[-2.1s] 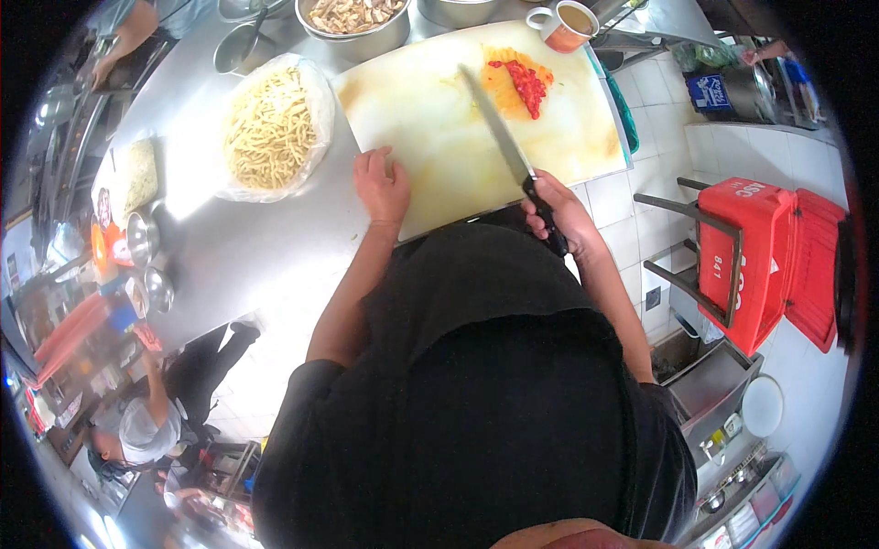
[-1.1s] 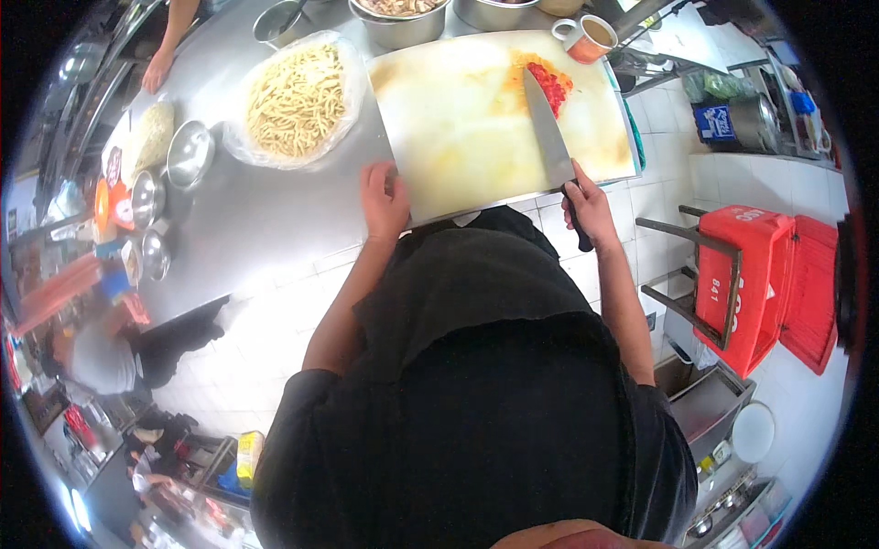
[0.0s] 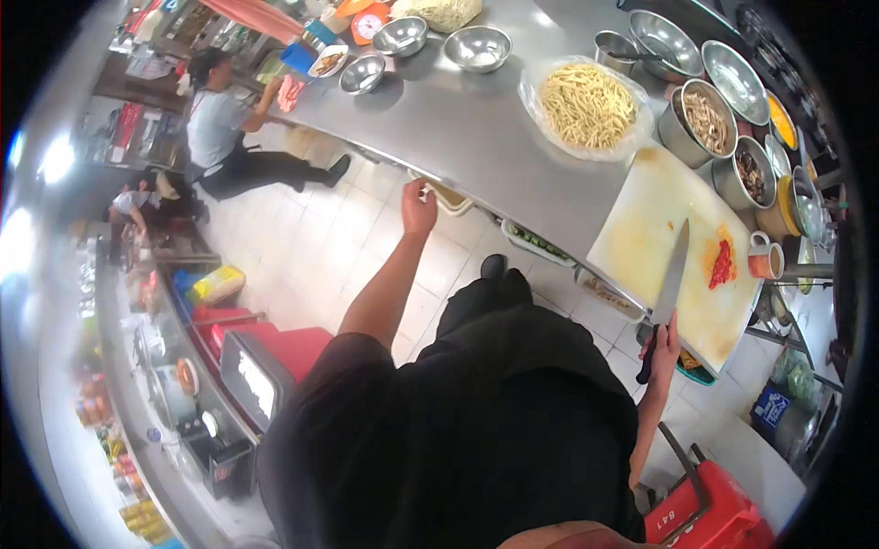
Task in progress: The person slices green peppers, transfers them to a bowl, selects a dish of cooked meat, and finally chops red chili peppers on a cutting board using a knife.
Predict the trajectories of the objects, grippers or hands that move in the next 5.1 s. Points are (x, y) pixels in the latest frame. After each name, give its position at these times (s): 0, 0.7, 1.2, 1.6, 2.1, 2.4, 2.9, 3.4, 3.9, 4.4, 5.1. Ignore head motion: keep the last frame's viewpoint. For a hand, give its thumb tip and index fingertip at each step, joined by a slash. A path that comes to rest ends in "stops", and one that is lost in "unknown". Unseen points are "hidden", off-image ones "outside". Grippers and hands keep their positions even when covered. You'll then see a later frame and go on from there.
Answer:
black-handled chef's knife: (668, 295) (659, 271) (617, 259) (571, 298) (561, 343) (586, 352) (651, 311) (690, 279) (685, 269) (682, 288) (647, 283)
pink cloth: (290, 92) (290, 92) (290, 92) (287, 91) (327, 113) (410, 136) (524, 158) (567, 175) (568, 177) (575, 180) (486, 279)
left hand: (432, 193)/(427, 181) (347, 154)/(343, 147) (303, 113)/(295, 107) (295, 103)/(299, 95) (344, 118)/(341, 117) (425, 158)/(428, 155) (530, 205)/(535, 198) (571, 219)/(586, 199) (577, 211)/(584, 178) (588, 219)/(596, 193) (485, 272)/(485, 260)
right hand: (662, 326)/(673, 308) (633, 294)/(639, 287) (602, 268)/(593, 272) (563, 296)/(554, 298) (530, 344)/(530, 341) (554, 356)/(554, 353) (631, 330)/(648, 324) (682, 311)/(694, 301) (691, 312)/(699, 295) (676, 323)/(685, 309) (652, 322)/(664, 309)

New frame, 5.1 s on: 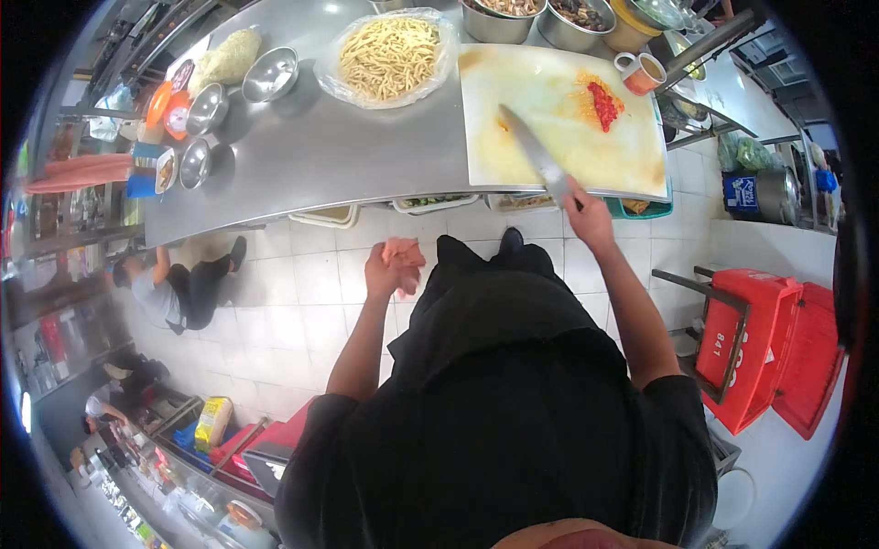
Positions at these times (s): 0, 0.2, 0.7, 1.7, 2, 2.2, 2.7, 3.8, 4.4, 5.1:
black-handled chef's knife: (545, 166) (572, 158) (495, 192) (658, 233) (642, 226) (662, 237) (622, 200) (550, 127) (508, 174) (557, 121)
pink cloth: (402, 261) (385, 282) (339, 266) (434, 201) (471, 249) (485, 239) (496, 206) (543, 168) (434, 139) (380, 147)
left hand: (397, 256)/(392, 246) (376, 271)/(376, 264) (323, 257)/(321, 250) (451, 195)/(448, 192) (448, 230)/(445, 223) (456, 220)/(462, 214) (463, 182)/(478, 162) (529, 144)/(540, 143) (438, 116)/(434, 114) (378, 145)/(350, 129)
right hand: (573, 196)/(576, 178) (579, 190)/(581, 172) (533, 233)/(531, 207) (651, 240)/(659, 231) (638, 234)/(646, 232) (653, 238)/(660, 240) (629, 250)/(633, 236) (566, 192)/(592, 155) (560, 223)/(539, 184) (572, 160)/(575, 138)

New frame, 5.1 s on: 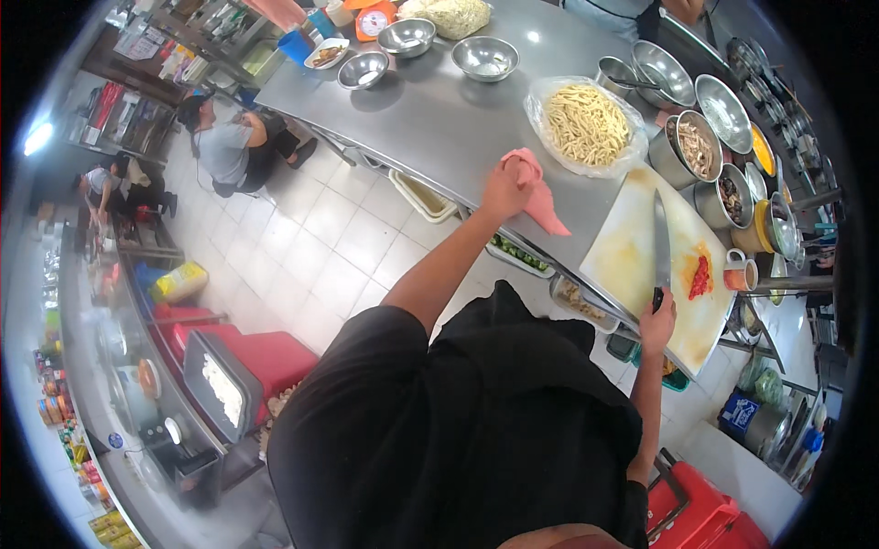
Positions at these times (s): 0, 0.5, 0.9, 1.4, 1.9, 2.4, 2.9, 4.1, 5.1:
pink cloth: (533, 189) (516, 181) (508, 176) (527, 173) (525, 169) (530, 177) (534, 177) (545, 183) (553, 201)
small steel bowl: (485, 59) (485, 59) (485, 59) (487, 65) (356, 66) (361, 79) (362, 90) (376, 86) (513, 155)
left hand: (528, 185)/(517, 155) (462, 128)/(456, 129) (455, 86)/(450, 93) (464, 78)/(465, 79) (356, 62)/(352, 65) (337, 91)/(334, 90) (333, 93)/(334, 97) (355, 97)/(354, 100) (469, 158)/(462, 161)
right hand: (652, 303)/(665, 289) (532, 207)/(539, 179) (500, 199)/(503, 176) (507, 189)/(516, 171) (496, 180)/(504, 163) (502, 189)/(512, 172) (507, 185)/(517, 169) (540, 190)/(538, 173) (609, 229)/(610, 215)

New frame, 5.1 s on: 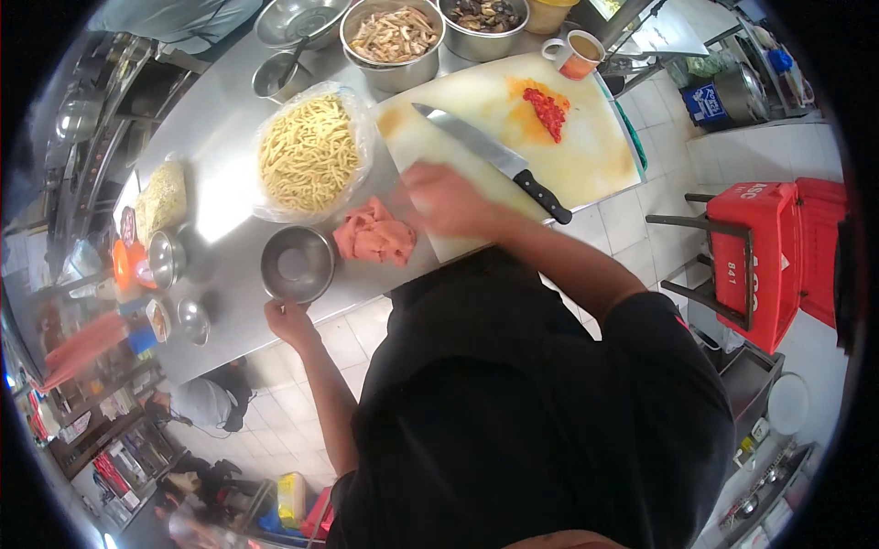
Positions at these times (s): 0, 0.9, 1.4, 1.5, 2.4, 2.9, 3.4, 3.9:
black-handled chef's knife: (496, 156) (568, 142) (593, 101) (588, 102) (617, 158) (620, 156) (613, 226) (602, 136)
small steel bowl: (297, 265) (393, 221) (447, 277) (467, 280) (517, 280) (533, 241) (535, 235) (531, 233)
chopped red chili peppers: (545, 111) (545, 111) (545, 111) (541, 114) (555, 148) (554, 155) (568, 234) (524, 240)
left hand: (288, 294)/(288, 302) (373, 253)/(370, 257) (440, 312)/(438, 317) (464, 317)/(461, 323) (511, 309)/(508, 314) (522, 265)/(520, 272) (524, 255)/(521, 262) (522, 255)/(519, 261)
right hand: (416, 208)/(402, 197) (604, 181)/(596, 160) (630, 119)/(618, 105) (631, 119)/(617, 105) (656, 168)/(642, 154) (654, 173)/(640, 160) (654, 221)/(639, 209) (635, 153)/(622, 136)

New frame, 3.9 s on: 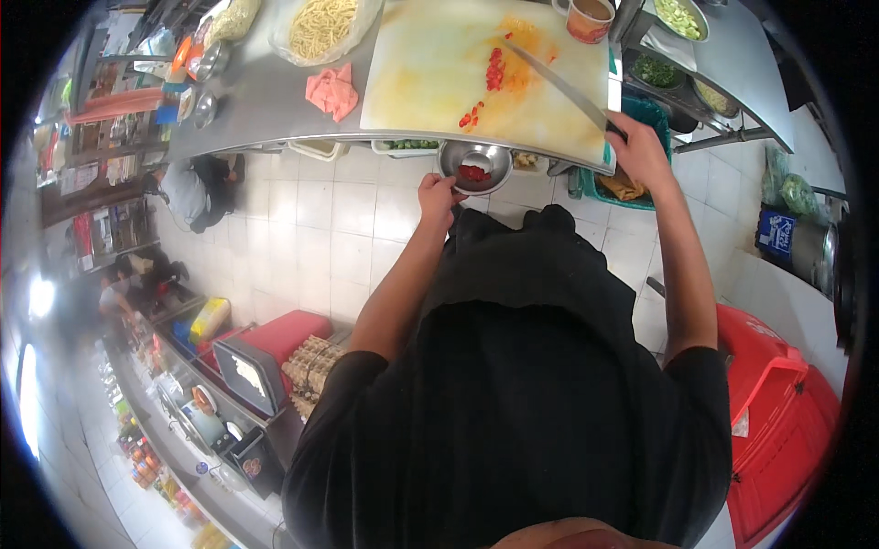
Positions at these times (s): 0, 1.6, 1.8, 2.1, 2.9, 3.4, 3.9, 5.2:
black-handled chef's knife: (574, 96) (581, 128) (587, 117) (582, 101) (570, 106) (585, 70) (571, 61) (534, 65)
small steel bowl: (474, 163) (454, 170) (452, 171) (445, 177) (420, 186) (418, 196) (415, 197) (373, 159)
chopped red chili peppers: (474, 173) (455, 172) (454, 172) (446, 179) (423, 189) (420, 198) (419, 198) (379, 161)
left hand: (453, 177)/(447, 179) (437, 187)/(430, 191) (435, 190)/(427, 195) (426, 198)/(419, 201) (404, 211)/(397, 214) (401, 221)/(394, 224) (398, 222)/(392, 224) (356, 191)/(349, 195)
right hand: (610, 136)/(605, 114) (607, 162)/(605, 135) (613, 147)/(616, 121) (611, 133)/(611, 106) (614, 133)/(611, 107) (608, 102)/(607, 79) (599, 94)/(593, 71) (571, 82)/(562, 62)

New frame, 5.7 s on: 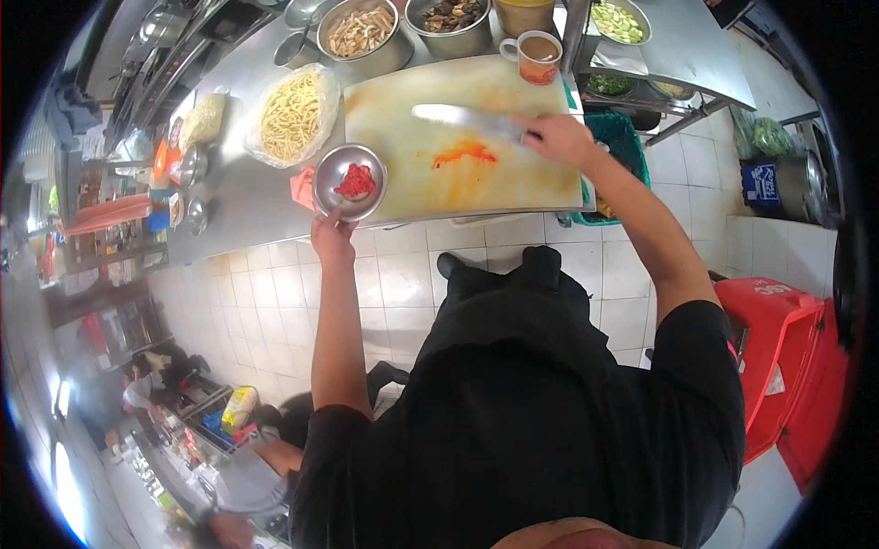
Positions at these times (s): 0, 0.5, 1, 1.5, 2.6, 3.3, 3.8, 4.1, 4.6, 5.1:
black-handled chef's knife: (488, 124) (524, 165) (532, 144) (524, 168) (513, 160) (553, 148) (535, 179) (516, 192) (528, 168) (509, 180)
pink cloth: (304, 188) (304, 188) (308, 184) (317, 186) (307, 315) (366, 311) (400, 308) (378, 311) (390, 296) (427, 255)
small steel bowl: (349, 183) (393, 99) (397, 90) stops
chopped red chili peppers: (356, 183) (397, 104) (403, 95) stops
left hand: (336, 211)/(331, 213) (372, 119)/(372, 119) (333, 159)/(322, 153) (329, 191)/(317, 184) (272, 316)/(282, 297) (329, 315)/(350, 296) (348, 318)/(368, 297) (340, 321)/(357, 298) (352, 301)/(377, 279) (410, 257)/(420, 241)
right hand: (529, 142)/(516, 123) (572, 189)/(564, 164) (577, 181)/(571, 154) (569, 192)/(557, 162) (560, 170)/(544, 145) (588, 176)/(579, 146) (566, 208)/(561, 177) (549, 217)/(546, 186) (549, 202)/(549, 173) (535, 206)/(533, 177)

